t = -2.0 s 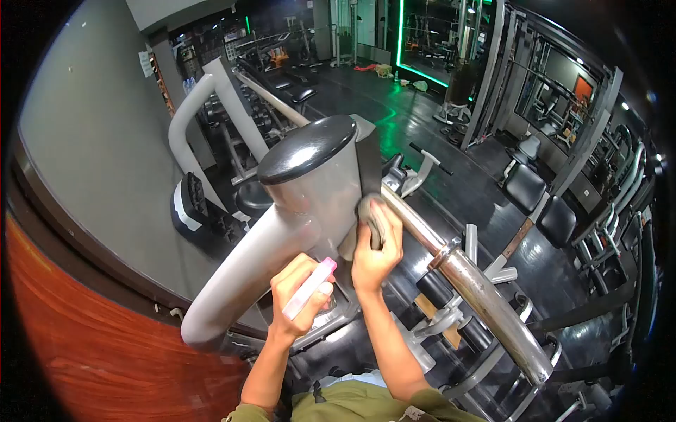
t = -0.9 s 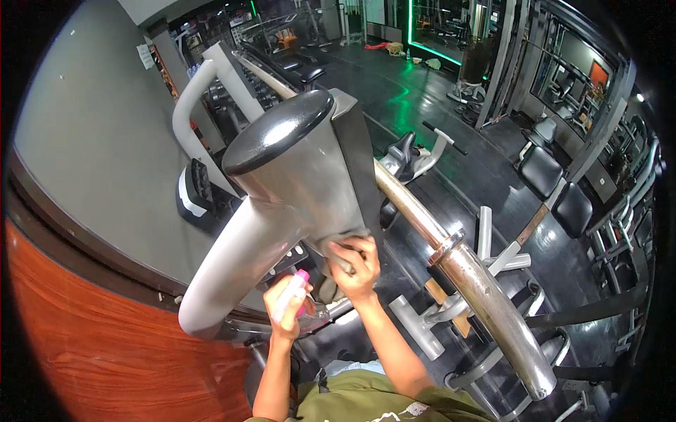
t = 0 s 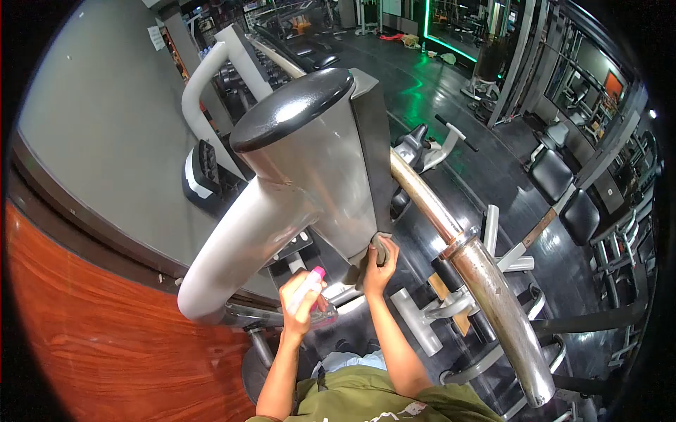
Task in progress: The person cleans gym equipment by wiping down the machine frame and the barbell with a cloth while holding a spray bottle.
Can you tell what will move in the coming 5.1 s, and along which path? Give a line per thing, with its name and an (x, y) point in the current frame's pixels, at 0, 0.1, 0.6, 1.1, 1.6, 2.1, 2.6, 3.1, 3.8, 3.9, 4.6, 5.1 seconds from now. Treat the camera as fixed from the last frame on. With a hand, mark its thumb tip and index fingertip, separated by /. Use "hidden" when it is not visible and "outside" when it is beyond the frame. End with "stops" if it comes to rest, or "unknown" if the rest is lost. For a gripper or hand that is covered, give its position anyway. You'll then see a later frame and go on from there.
clear spray bottle with pink nozzle: (315, 300) (317, 301) (327, 301) (341, 301) (334, 292) (322, 295) (312, 296) (313, 292) (321, 298) (320, 299) (314, 301) (336, 309)
grey-beige cleaning cloth: (369, 256) (375, 250) (381, 247) (384, 247) (384, 244) (372, 256) (352, 262) (351, 266) (374, 260) (372, 265) (357, 275) (384, 304)
left hand: (316, 283)/(321, 283) (317, 283)/(323, 284) (330, 284)/(335, 285) (344, 282)/(348, 282) (337, 272)/(342, 275) (321, 275)/(327, 278) (311, 276)/(315, 278) (315, 267)/(319, 273) (323, 276)/(328, 280) (323, 276)/(328, 280) (317, 278)/(322, 282) (340, 291)/(348, 293)
right hand: (372, 242)/(379, 236) (375, 238)/(382, 231) (384, 234)/(390, 228) (386, 233)/(393, 228) (383, 235)/(391, 232) (372, 247)/(381, 243) (355, 260)/(366, 252) (359, 261)/(370, 256) (377, 255)/(385, 246) (380, 258)/(387, 252) (369, 266)/(375, 261) (401, 288)/(402, 270)

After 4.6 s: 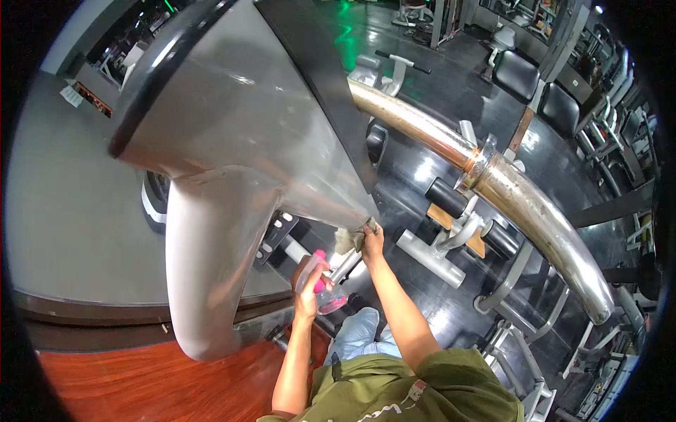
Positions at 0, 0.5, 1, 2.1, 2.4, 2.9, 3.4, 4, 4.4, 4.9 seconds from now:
clear spray bottle with pink nozzle: (323, 287) (350, 291) (442, 376) (474, 315) (503, 320) (474, 273) (479, 243) (465, 221) (460, 212) (453, 219)
grey-beige cleaning cloth: (356, 236) (401, 262) (525, 335) (546, 126) (511, 157) (489, 180) (505, 168) (491, 177) (481, 186) (507, 175)
left hand: (316, 261)/(323, 262) (347, 270)/(357, 267) (458, 353)/(453, 327) (503, 193)/(481, 233) (531, 239)/(500, 262) (466, 196)/(436, 184) (464, 168)/(452, 185) (461, 172)/(451, 189) (464, 177)/(450, 190) (456, 181)/(441, 192)
right hand: (364, 222)/(368, 215) (413, 238)/(407, 218) (536, 322)/(517, 308) (542, 121)/(521, 103) (507, 163)/(489, 155) (499, 182)/(480, 174) (498, 172)/(494, 160) (492, 191)/(486, 176) (479, 186)/(464, 183) (504, 187)/(500, 168)

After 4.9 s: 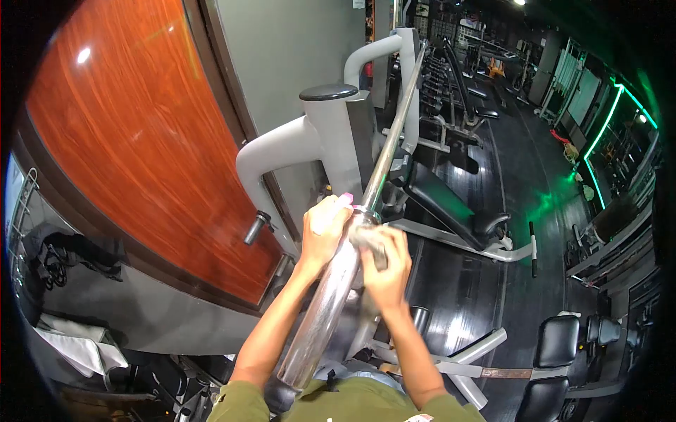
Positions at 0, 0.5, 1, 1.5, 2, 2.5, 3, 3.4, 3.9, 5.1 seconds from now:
clear spray bottle with pink nozzle: (332, 214) (298, 253) (274, 274) (264, 318) (281, 334) (277, 336) (275, 344) (274, 346) (255, 362) (266, 364)
grey-beige cleaning cloth: (370, 245) (373, 264) (320, 277) (325, 328) (329, 354) (339, 339) (367, 331) (358, 262) (324, 290) (317, 385)
left hand: (346, 205)/(345, 210) (309, 211)/(321, 209) (277, 240)/(290, 244) (282, 304)/(285, 297) (309, 341)/(295, 327) (309, 345)/(293, 333) (306, 347)/(291, 340) (305, 348)/(291, 338) (273, 354)/(264, 349) (287, 368)/(278, 362)
right hand: (363, 247)/(367, 231) (337, 230)/(339, 218) (313, 285)/(317, 272) (322, 322)/(310, 312) (328, 341)/(328, 328) (335, 334)/(343, 318) (318, 337)/(306, 327) (300, 307)/(309, 292) (303, 316)/(301, 308) (318, 372)/(328, 363)

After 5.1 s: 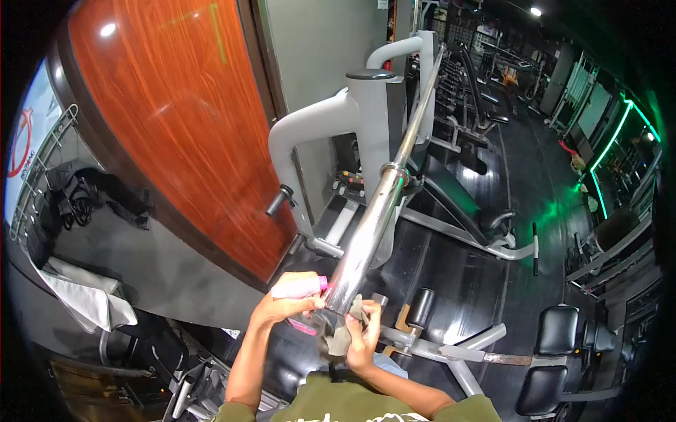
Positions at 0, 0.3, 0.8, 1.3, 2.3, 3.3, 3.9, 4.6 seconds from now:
clear spray bottle with pink nozzle: (303, 299) (302, 303) (281, 318) (274, 318) (274, 312) (348, 180) (362, 176) (367, 176)
grey-beige cleaning cloth: (346, 327) (377, 277) (389, 254) (344, 293) (370, 300) (426, 180) (417, 161) (413, 159)
left hand: (325, 302)/(314, 297) (327, 302)/(316, 299) (290, 303)/(293, 308) (281, 300)/(286, 305) (281, 292)/(285, 299) (380, 141)/(375, 158) (393, 175)/(375, 172) (389, 181)/(375, 175)
right hand: (349, 314)/(359, 305) (376, 269)/(377, 261) (329, 281)/(331, 277) (322, 317)/(321, 308) (376, 309)/(377, 306) (427, 166)/(422, 155) (412, 151)/(404, 146) (413, 166)/(404, 149)

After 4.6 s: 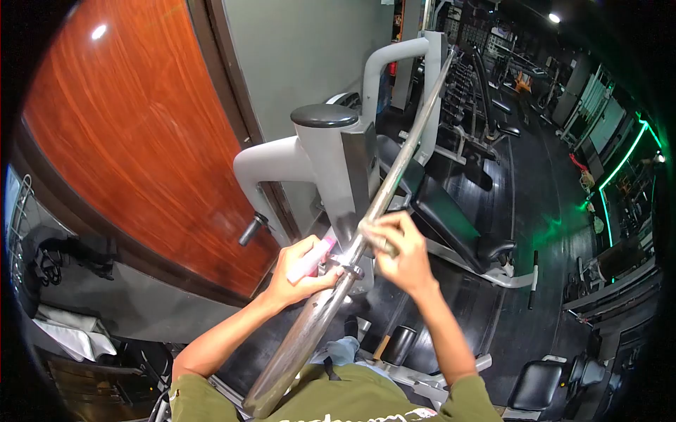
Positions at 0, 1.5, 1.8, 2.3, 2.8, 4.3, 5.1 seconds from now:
grey-beige cleaning cloth: (378, 238) (356, 227) (353, 243) (382, 241) (385, 208) (382, 214) (367, 225)
right hand: (378, 246)/(366, 227) (359, 229)/(358, 221) (361, 243)/(349, 242) (383, 259)/(367, 241) (389, 218)/(375, 198) (384, 222)/(376, 209) (375, 234)/(357, 226)

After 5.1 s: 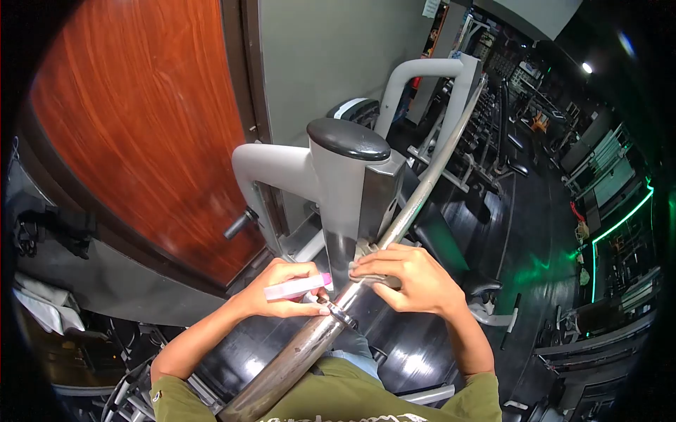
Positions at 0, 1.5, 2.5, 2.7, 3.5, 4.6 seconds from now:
clear spray bottle with pink nozzle: (299, 288) (291, 236) (301, 212) (313, 200) (395, 263) (391, 284)
grey-beige cleaning cloth: (370, 270) (372, 209) (436, 208) (451, 172) (395, 188) (421, 198)
left hand: (325, 310)/(314, 292) (322, 235)/(312, 228) (348, 196)/(337, 196) (367, 169)/(350, 198) (402, 215)/(395, 242) (377, 256)/(371, 265)
right hand: (377, 282)/(359, 269) (384, 232)/(369, 221) (439, 214)/(427, 191) (461, 163)/(450, 136) (389, 199)/(384, 174) (424, 199)/(411, 194)

